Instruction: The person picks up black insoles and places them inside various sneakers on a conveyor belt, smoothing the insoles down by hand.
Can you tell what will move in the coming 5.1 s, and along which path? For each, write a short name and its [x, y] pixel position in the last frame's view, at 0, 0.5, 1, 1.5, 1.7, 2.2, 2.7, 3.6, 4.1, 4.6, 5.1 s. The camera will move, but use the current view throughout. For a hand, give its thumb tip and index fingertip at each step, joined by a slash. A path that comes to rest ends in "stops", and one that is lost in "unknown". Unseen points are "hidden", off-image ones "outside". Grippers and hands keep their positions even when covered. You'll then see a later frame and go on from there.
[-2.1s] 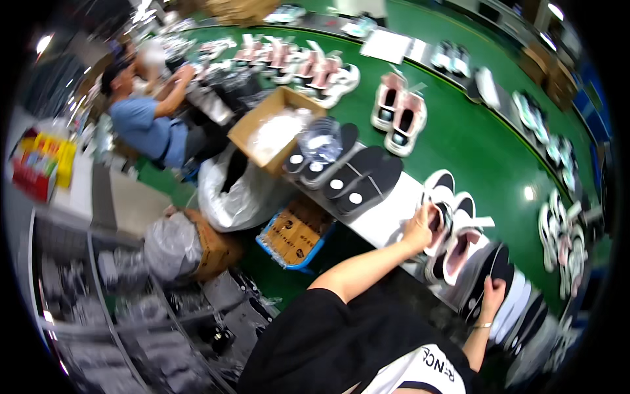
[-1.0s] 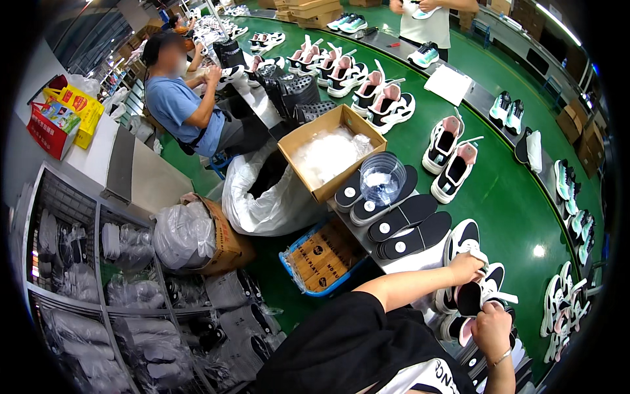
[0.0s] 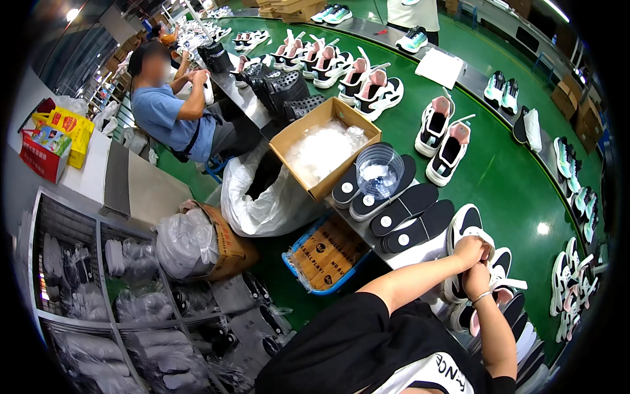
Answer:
black, white and pink sneaker: [495, 276] [495, 276] [495, 276] [495, 276] [492, 284] [480, 293] [475, 294] [475, 291] [476, 291] [475, 292] [471, 295]
black insole: hidden hidden [512, 338] [512, 338] [512, 338] [512, 338] [518, 348] [482, 304] [479, 302] [479, 306] [470, 311]
left hand: [484, 248]/[480, 254] [483, 249]/[481, 254] [477, 244]/[476, 246] [480, 237]/[482, 235] [477, 237]/[484, 225] [500, 286]/[502, 275] [497, 278]/[494, 273] [494, 281]/[492, 274] [495, 282]/[493, 276] [496, 281]/[493, 274] [483, 278]/[483, 273]
right hand: [465, 269]/[465, 267] [462, 272]/[460, 267] [456, 297]/[454, 294] [451, 290]/[452, 282] [472, 309]/[476, 304] [499, 336]/[505, 334] [520, 347]/[512, 349] [473, 319]/[472, 321] [467, 321]/[466, 319] [468, 326]/[468, 329] [500, 322]/[502, 313]

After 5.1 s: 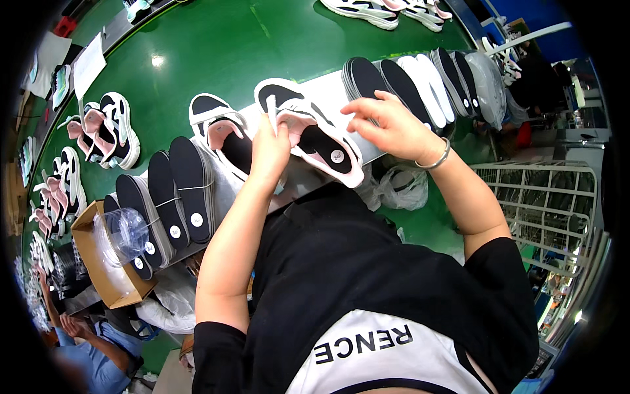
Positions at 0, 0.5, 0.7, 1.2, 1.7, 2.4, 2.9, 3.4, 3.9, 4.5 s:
black, white and pink sneaker: [224, 138] [224, 138] [224, 138] [224, 138] [224, 138] [219, 135] [172, 72] [155, 80] stops
black, white and pink sneaker: [310, 133] [310, 127] [308, 126] [311, 125] [313, 128] [284, 123] [214, 63] [199, 62] stops
black, white and pink sneaker: [360, 12] [360, 12] [360, 12] [360, 12] [360, 12] [360, 12] [360, 12] [345, 0] [274, 36] [258, 140]
black, white and pink sneaker: outside outside outside outside outside outside outside outside [319, 19] [294, 98]
black insole: [237, 152] [237, 152] [237, 152] [237, 152] [237, 152] [234, 145] [189, 103] [158, 74] stops
black insole: [325, 148] [328, 134] [326, 129] [328, 128] [331, 133] [293, 137] [211, 61] [200, 58] stops
left hand: [283, 123]/[279, 118] [299, 101]/[299, 105] [301, 106]/[296, 108] [304, 106]/[298, 108] [301, 107]/[296, 107] [289, 143]/[255, 128] [197, 67]/[176, 49] [310, 174]/[278, 149] [309, 131]/[272, 125] [290, 143]/[277, 127]
right hand: [356, 125]/[347, 116] [349, 168]/[347, 167] [327, 148]/[331, 149] [331, 148]/[333, 148] [353, 171]/[347, 158] [313, 172]/[302, 156] [372, 12]/[370, 9] [360, 6]/[364, 8] [340, 35]/[350, 37] [352, 130]/[349, 118]

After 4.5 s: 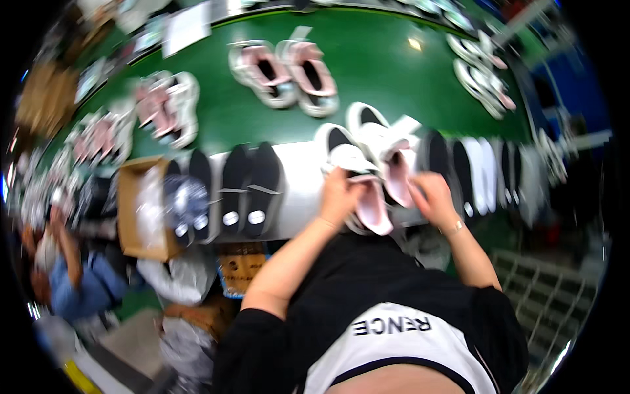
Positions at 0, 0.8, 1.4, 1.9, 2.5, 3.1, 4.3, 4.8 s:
black, white and pink sneaker: [352, 179] [335, 178] [332, 174] [333, 172] [331, 174] [332, 172] [335, 165] [311, 157]
black insole: [437, 163] [440, 166] [367, 204] [355, 194] [346, 175] [345, 175] [344, 184] [319, 174]
left hand: [364, 185]/[357, 168] [320, 142]/[326, 146] [327, 170]/[332, 154] [335, 171]/[329, 158] [331, 183]/[327, 157] [331, 179]/[329, 158] [324, 178]/[337, 159] [382, 161]/[374, 124]
right hand: [414, 192]/[415, 182] [432, 177]/[448, 173] [399, 231]/[401, 230] [371, 225]/[382, 211] [337, 195]/[343, 193] [350, 206]/[350, 196] [345, 228]/[341, 220] [450, 186]/[460, 181]

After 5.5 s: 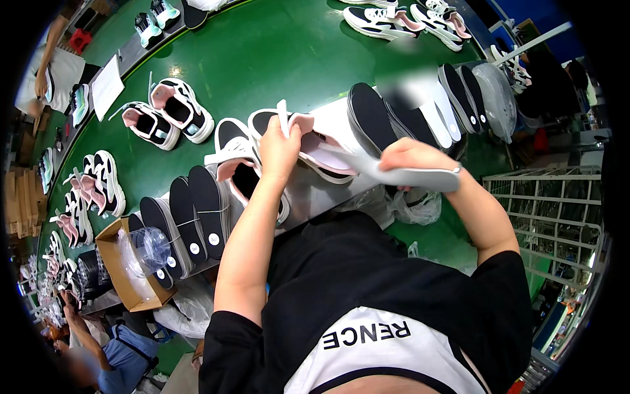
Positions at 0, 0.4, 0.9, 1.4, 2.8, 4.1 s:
black insole: [394, 171] [326, 153] [310, 145] [312, 146] [323, 149] [329, 147]
right hand: [386, 159]/[389, 169] [348, 175]/[347, 159] [309, 160]/[308, 152] [303, 164]/[305, 153] [350, 175]/[347, 175] [354, 153]/[346, 148]

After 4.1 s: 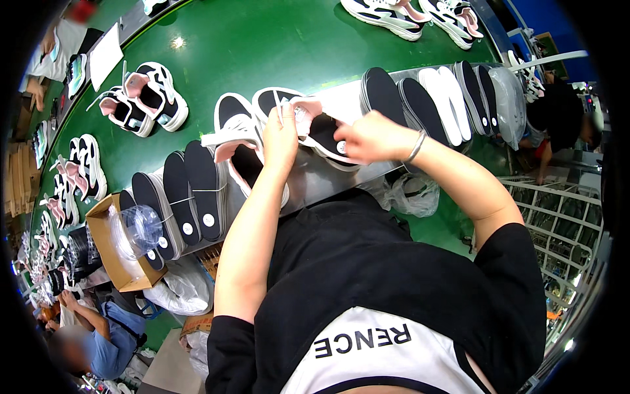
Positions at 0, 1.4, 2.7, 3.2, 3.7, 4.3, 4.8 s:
black, white and pink sneaker: [307, 126] [202, 74] stops
black, white and pink sneaker: [382, 17] [373, 11] [335, 5] [255, 114] [246, 159] stops
black, white and pink sneaker: outside outside outside [284, 88] [284, 129] stops
black insole: [327, 135] [200, 76] stops
black insole: [384, 98] [384, 98] [384, 98] [384, 98] [384, 98] [377, 108] [270, 175]
left hand: [289, 104]/[292, 109] [256, 116]/[240, 102] [317, 168]/[287, 141] [327, 143]/[268, 126] [257, 160]/[246, 142] [278, 161]/[270, 146] [246, 127]/[251, 120]
right hand: [353, 148]/[345, 141] [408, 26]/[405, 19] outside [320, 110]/[309, 101] [352, 123]/[361, 114] [373, 128]/[389, 119] [303, 193]/[304, 190]

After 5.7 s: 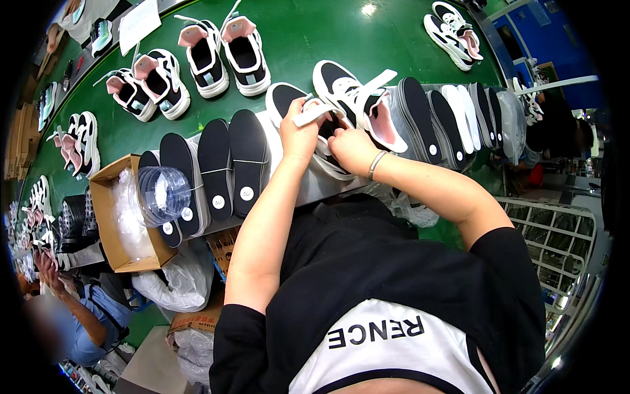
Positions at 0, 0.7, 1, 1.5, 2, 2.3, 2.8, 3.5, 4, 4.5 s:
black, white and pink sneaker: [309, 130] [315, 129] [317, 128] [319, 128] [325, 128] [332, 111] stops
black, white and pink sneaker: [358, 106] [358, 106] [358, 106] [358, 106] [358, 106] [362, 115] [364, 115] [360, 118] [364, 120] [366, 119]
black insole: [330, 133] [334, 139] [336, 142] [338, 146] [334, 141] [343, 129] stops
black insole: [446, 124] [446, 124] [446, 124] [446, 124] [446, 124] [446, 124] [441, 118] [391, 141] [390, 127] [387, 123]
left hand: [319, 110]/[309, 103] [336, 124]/[311, 103] [325, 133]/[309, 108] [330, 125]/[315, 106] [314, 109]/[315, 108] [280, 100]/[275, 81] [373, 111]/[357, 94] [367, 104]/[359, 100] stops
right hand: [339, 152]/[336, 150] [331, 153]/[332, 153] [321, 147]/[325, 142] [356, 173]/[347, 158] [371, 153]/[365, 140] [391, 164]/[393, 150] [443, 141]/[452, 132] [392, 147]/[397, 148] [393, 148]/[398, 135] [388, 140]/[389, 138]

